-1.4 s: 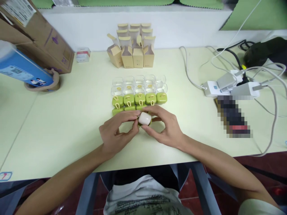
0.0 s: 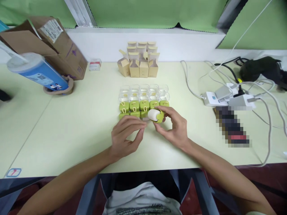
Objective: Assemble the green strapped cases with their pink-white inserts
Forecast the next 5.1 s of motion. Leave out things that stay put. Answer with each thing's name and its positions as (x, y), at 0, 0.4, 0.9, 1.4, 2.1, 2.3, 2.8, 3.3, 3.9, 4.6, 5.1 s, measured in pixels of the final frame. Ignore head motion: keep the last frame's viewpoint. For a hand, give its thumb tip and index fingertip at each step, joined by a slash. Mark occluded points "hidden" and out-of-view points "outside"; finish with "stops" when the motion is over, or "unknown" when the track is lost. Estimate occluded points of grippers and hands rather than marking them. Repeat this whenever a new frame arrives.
green strapped case with pink-white insert: (156, 115) (155, 115) (144, 125) (151, 131) (156, 126) (152, 124) (154, 123) (176, 115) (168, 116) stops
left hand: (143, 127)/(149, 125) (140, 127)/(143, 121) (153, 134)/(149, 118) (153, 138)/(148, 123) (152, 133)/(152, 123) (152, 133)/(149, 128) (150, 131)/(149, 128) (108, 98)/(109, 98) (129, 124)/(119, 98) (129, 121)/(125, 105) (113, 98)/(111, 91)
right hand: (155, 122)/(156, 108) (155, 123)/(157, 109) (152, 127)/(151, 127) (156, 124)/(154, 124) (159, 115)/(155, 114) (149, 129)/(149, 119) (152, 132)/(154, 116) (169, 116)/(175, 112) (159, 121)/(166, 114) (166, 118)/(166, 114) (181, 96)/(179, 95)

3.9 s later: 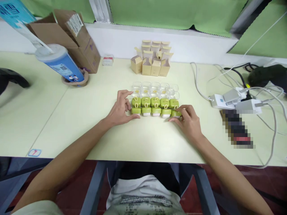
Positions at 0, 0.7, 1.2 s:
left hand: (140, 118)/(133, 93) (140, 116)/(138, 100) (128, 92)/(125, 87)
right hand: (169, 118)/(174, 112) (175, 116)/(175, 111) (192, 95)/(189, 95)

